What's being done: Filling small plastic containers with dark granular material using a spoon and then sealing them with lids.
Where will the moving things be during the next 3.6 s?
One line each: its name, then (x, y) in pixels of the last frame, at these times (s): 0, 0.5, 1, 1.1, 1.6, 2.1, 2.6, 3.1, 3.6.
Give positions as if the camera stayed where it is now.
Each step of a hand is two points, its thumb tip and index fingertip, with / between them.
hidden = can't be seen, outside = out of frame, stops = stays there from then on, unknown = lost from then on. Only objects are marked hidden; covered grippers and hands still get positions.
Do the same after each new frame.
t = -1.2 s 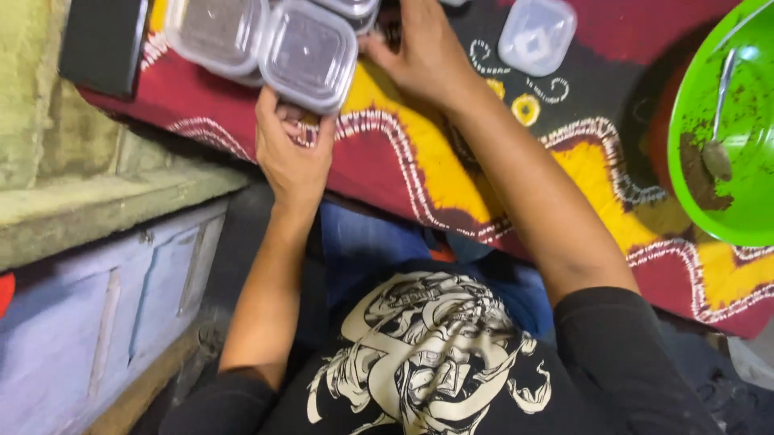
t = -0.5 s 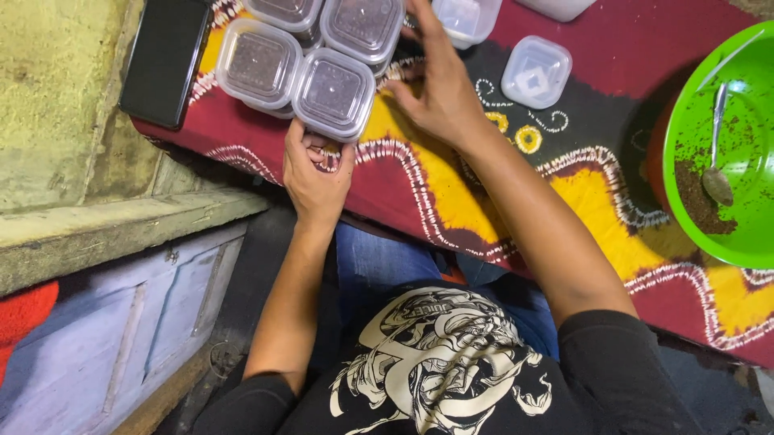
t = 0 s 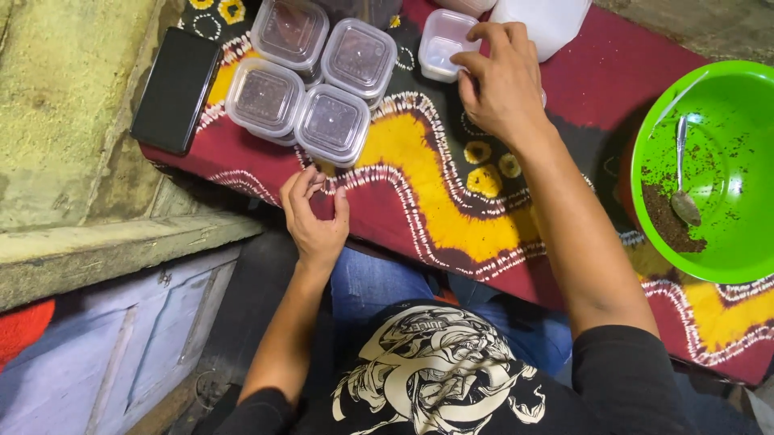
empty clear square plastic container: (449, 42) (451, 44) (450, 47) (452, 48) (492, 36) (583, 179) (584, 214) (569, 223) (573, 236)
left hand: (337, 187)/(311, 168) (335, 187)/(317, 170) (333, 188)/(319, 172) (334, 188)/(319, 172) (332, 189)/(318, 174) (352, 206)/(358, 202) (537, 231)/(557, 172) (525, 226)/(546, 165) (525, 227)/(554, 174)
right hand: (462, 71)/(457, 58) (457, 65)/(462, 60) (464, 58)/(464, 51) (468, 53)/(470, 47) (519, 41)/(518, 37) (577, 196)/(579, 188) (556, 224)/(559, 215) (546, 236)/(601, 185) (545, 235)/(619, 200)

